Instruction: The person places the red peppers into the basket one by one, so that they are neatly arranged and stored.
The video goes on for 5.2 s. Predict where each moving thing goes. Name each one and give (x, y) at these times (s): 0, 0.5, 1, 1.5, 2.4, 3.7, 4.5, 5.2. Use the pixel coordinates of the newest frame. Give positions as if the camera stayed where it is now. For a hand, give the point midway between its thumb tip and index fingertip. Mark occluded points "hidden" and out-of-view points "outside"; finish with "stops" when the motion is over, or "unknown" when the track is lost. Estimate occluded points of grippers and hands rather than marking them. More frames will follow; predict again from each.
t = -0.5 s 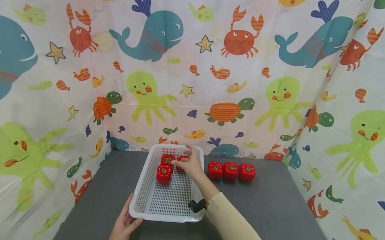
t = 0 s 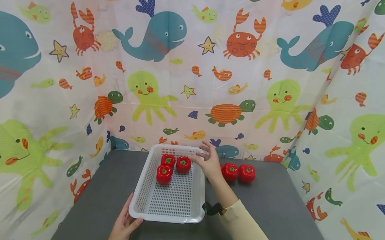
red bell pepper: (247, 173) (247, 173) (247, 173) (247, 173) (247, 172) (255, 169) (246, 160) (220, 159)
right hand: (198, 147) (224, 156) (241, 162) (252, 165) (251, 170) (258, 167) (249, 158) (222, 156)

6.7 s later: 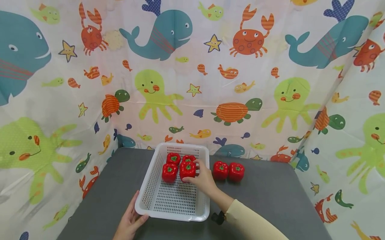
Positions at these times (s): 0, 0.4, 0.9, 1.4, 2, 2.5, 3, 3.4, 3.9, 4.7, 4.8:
right hand: (190, 168) (189, 168) (188, 169) (188, 170) (188, 170) (190, 165) (199, 161) (218, 155) (233, 154) (240, 164) (239, 165)

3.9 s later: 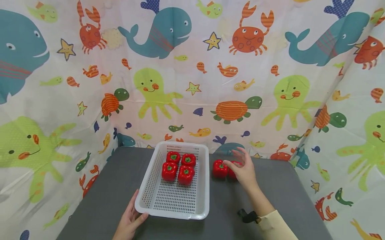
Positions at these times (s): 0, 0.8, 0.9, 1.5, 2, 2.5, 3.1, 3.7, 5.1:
red bell pepper: (233, 171) (233, 171) (233, 171) (236, 169) (240, 169) (244, 162) (236, 156) (221, 157) (188, 176)
right hand: (232, 153) (240, 163) (239, 163) (239, 166) (244, 166) (249, 159) (241, 152) (226, 154) (192, 173)

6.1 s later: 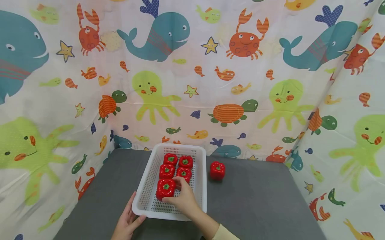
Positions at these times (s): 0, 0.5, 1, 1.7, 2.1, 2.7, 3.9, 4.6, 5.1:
right hand: (170, 186) (166, 188) (165, 187) (165, 186) (165, 182) (169, 175) (200, 160) (217, 158) (224, 159)

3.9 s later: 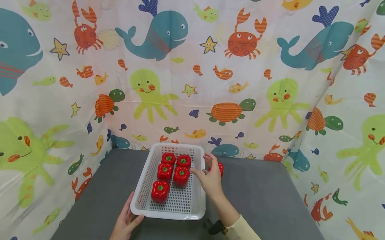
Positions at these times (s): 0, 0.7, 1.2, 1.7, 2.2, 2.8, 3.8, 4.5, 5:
red bell pepper: (219, 169) (219, 169) (219, 169) (219, 169) (216, 169) (215, 167) (210, 159) (197, 167) (187, 177)
right hand: (200, 160) (216, 157) (223, 159) (221, 164) (218, 166) (220, 166) (215, 159) (203, 167) (193, 176)

